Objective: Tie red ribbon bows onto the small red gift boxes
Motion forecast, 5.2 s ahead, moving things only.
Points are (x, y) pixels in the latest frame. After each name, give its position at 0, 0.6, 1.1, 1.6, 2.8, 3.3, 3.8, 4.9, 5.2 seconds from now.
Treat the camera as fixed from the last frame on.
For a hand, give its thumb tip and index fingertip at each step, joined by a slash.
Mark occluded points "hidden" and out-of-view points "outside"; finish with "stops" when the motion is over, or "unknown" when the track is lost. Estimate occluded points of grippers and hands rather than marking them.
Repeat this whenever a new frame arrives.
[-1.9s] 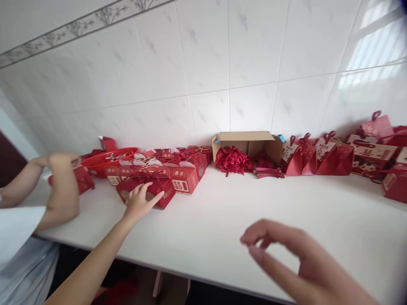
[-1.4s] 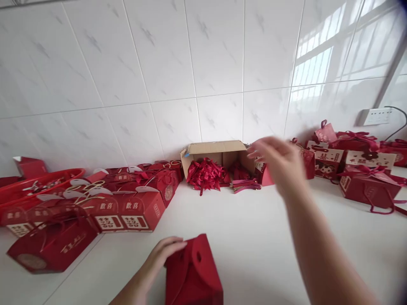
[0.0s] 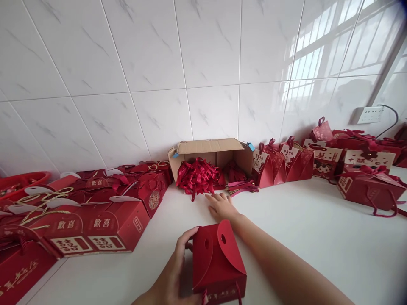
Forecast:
small red gift box with cord handle: (218, 264) (219, 267) (215, 278) (220, 286) (215, 289) (213, 286) (212, 280) (216, 287) (219, 286)
red satin ribbon: hidden (212, 199) (217, 194) hidden (269, 272) (262, 277) (306, 251) (236, 251) (237, 249)
left hand: (207, 296)/(197, 230) (207, 300)/(198, 232) outside/(199, 235) (163, 237)/(181, 203) (218, 241)/(218, 248) (207, 206)/(208, 208) (196, 240)/(199, 238) (195, 229)/(205, 217) (197, 232)/(207, 219)
right hand: (210, 208)/(205, 195) (212, 211)/(210, 215) (227, 204)/(222, 207) unknown

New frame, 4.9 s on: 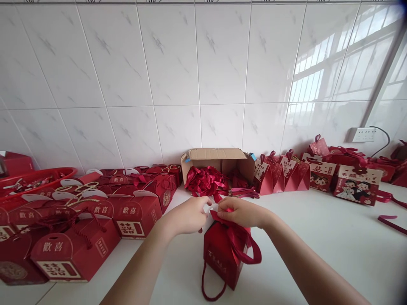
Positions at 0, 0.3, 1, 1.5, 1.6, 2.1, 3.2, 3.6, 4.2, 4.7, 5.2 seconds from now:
small red gift box with cord handle: (224, 252) (226, 252) (230, 248) (219, 249) (216, 249) (209, 248) (209, 243) (209, 243) (209, 243) (209, 243) (214, 245)
red satin ribbon: (238, 235) (239, 233) (209, 213) (218, 223) (217, 221) (209, 220) (221, 223) (220, 223) (222, 213) (223, 215) (228, 212)
left hand: (207, 215)/(214, 209) (209, 217)/(216, 210) (151, 156)/(143, 141) (209, 220)/(202, 225) (207, 217)/(200, 220) (202, 222)/(198, 225) (181, 229)/(181, 226) (181, 241)/(191, 241) (193, 183)/(200, 183) (198, 178)/(201, 175) (197, 173)/(201, 169)
right hand: (218, 213)/(228, 222) (217, 213)/(226, 221) (268, 218)/(261, 212) (245, 232)/(237, 224) (246, 226)/(238, 219) (232, 241)/(229, 231) (256, 218)/(250, 210) (247, 267)/(241, 259) (238, 201)/(225, 185) (237, 187)/(236, 189) (251, 173)/(250, 181)

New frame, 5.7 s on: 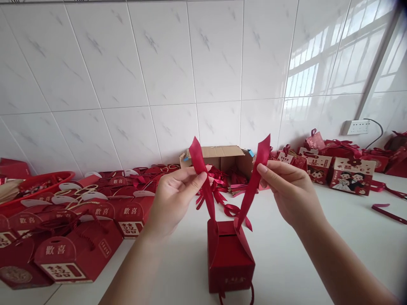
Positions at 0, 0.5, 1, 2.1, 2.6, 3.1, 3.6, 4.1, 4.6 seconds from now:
small red gift box with cord handle: (230, 258) (233, 260) (233, 260) (233, 273) (234, 276) stops
red satin ribbon: (244, 208) (247, 210) (231, 191) (228, 233) (228, 241) (227, 243) (227, 240) (227, 242) (232, 244)
left hand: (206, 176)/(210, 169) (210, 176)/(216, 172) (233, 196)/(220, 187) (160, 219)/(163, 210) (197, 243)/(199, 235) (215, 241)/(208, 234) (209, 239)/(203, 254) (216, 247)/(213, 242) (215, 248)/(206, 242)
right hand: (258, 170)/(258, 168) (263, 172)/(260, 170) (237, 204)/(222, 193) (289, 217)/(293, 232) (262, 239)/(252, 223) (243, 237)/(241, 233) (247, 235)/(258, 253) (246, 239)/(257, 249) (254, 239)/(272, 257)

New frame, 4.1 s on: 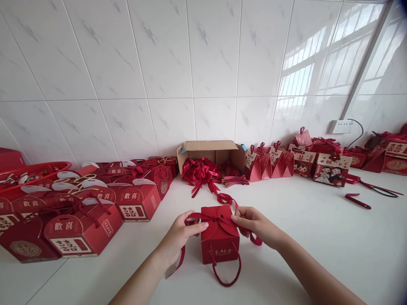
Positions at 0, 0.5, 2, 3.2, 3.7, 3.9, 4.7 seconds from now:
small red gift box with cord handle: (219, 236) (219, 236) (219, 236) (219, 236) (219, 236) (218, 242) (213, 243)
left hand: (208, 222)/(205, 220) (207, 223)/(200, 220) (210, 210)/(199, 226) (212, 207)/(211, 213) (216, 216)/(210, 217) (215, 217)/(212, 219) (210, 223)/(209, 223)
right hand: (233, 216)/(242, 225) (240, 216)/(254, 231) (221, 210)/(219, 218) (220, 212)/(226, 220) (220, 215)/(218, 214) (220, 221)/(217, 219) (213, 221)/(211, 229)

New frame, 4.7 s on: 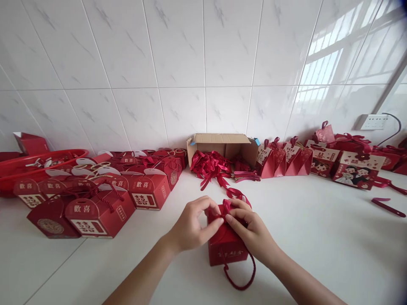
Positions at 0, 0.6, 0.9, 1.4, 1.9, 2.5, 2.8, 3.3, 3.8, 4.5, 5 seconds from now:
small red gift box with cord handle: (227, 239) (225, 258) (228, 258) (229, 257) (229, 256) (230, 255) (230, 254) (229, 255) (230, 257) (234, 259) (234, 258)
red satin ribbon: (225, 210) (230, 229) (231, 229) (226, 232) (226, 234) (227, 234) (227, 234) (225, 235) (226, 236) stops
left hand: (221, 217)/(221, 217) (220, 219)/(224, 221) (221, 222)/(227, 224) (220, 221)/(228, 223) (219, 223)/(221, 225) (226, 221)/(220, 230) (226, 224)/(221, 235) (223, 220)/(225, 232) (226, 228)/(219, 244) (235, 225)/(229, 228) (236, 221)/(218, 235)
right hand: (225, 215)/(222, 223) (240, 224)/(229, 212) (235, 208)/(228, 203) (243, 225)/(219, 227) (241, 232)/(222, 245) (240, 232)/(223, 245) (241, 232)/(224, 246) (239, 235)/(224, 248) (238, 236)/(224, 250) (241, 233)/(225, 250) (244, 233)/(230, 253)

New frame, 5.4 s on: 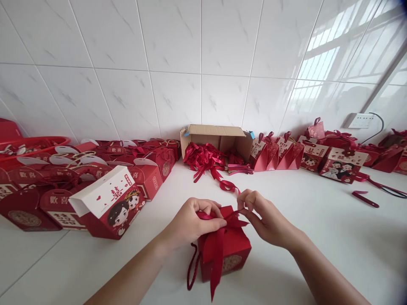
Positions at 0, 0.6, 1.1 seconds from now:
right hand: (245, 211)/(249, 215) (237, 215)/(234, 217) (243, 204)/(241, 210)

